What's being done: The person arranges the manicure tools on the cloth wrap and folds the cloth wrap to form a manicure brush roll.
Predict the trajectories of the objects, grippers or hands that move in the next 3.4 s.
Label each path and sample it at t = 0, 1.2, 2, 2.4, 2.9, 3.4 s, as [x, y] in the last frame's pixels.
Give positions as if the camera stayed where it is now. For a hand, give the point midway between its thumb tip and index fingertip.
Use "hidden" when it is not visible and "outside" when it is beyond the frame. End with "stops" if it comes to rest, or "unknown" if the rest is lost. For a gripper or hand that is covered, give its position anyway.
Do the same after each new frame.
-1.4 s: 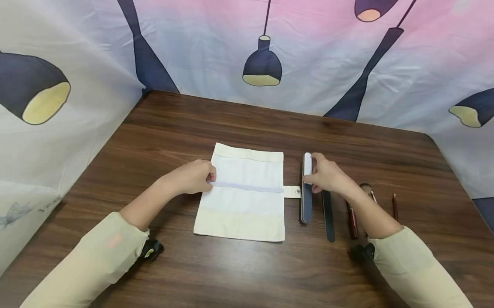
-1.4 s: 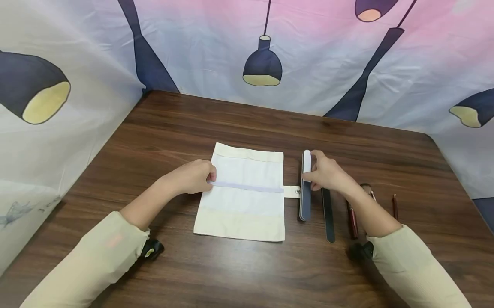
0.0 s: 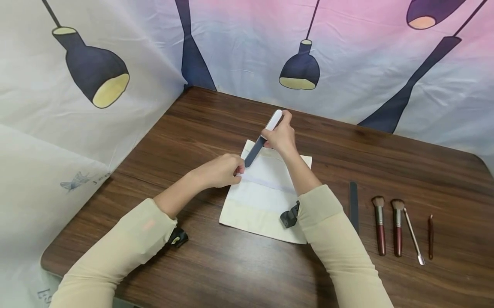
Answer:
white and gray nail buffer: [262, 139] [250, 165] [243, 179] [243, 180] [240, 191] [240, 191]
left hand: [233, 177] [234, 176] [234, 176] [233, 176] [246, 177] [248, 184]
right hand: [267, 122] [251, 146] [246, 155] [248, 156] [323, 161] [348, 191]

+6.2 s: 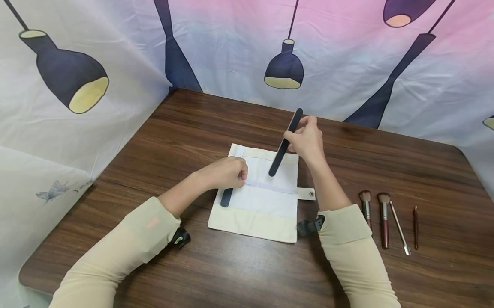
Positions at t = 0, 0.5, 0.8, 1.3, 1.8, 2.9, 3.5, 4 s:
black nail file: [286, 142] [264, 145] [260, 150] [257, 160] [256, 165] [251, 183] stops
right hand: [288, 127] [265, 130] [261, 135] [257, 143] [258, 144] [248, 166] [299, 156] [360, 184]

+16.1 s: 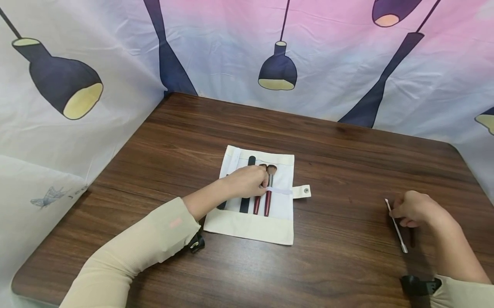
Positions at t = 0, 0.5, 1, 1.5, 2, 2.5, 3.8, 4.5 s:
silver cuticle pusher: [396, 226] [389, 216] [384, 208] [346, 167] [320, 156] [297, 157] [278, 179] [277, 193]
left hand: [258, 190] [255, 189] [262, 190] [267, 193] stops

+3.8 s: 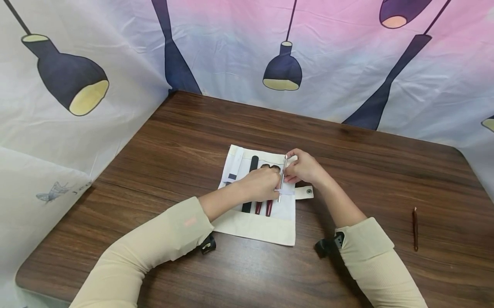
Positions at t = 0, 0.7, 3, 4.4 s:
silver cuticle pusher: [282, 180] [280, 193] [280, 203] [280, 203]
thin reddish-brown cuticle tool: [415, 229] [415, 229] hidden [299, 170]
right hand: [279, 165] [278, 181] unknown

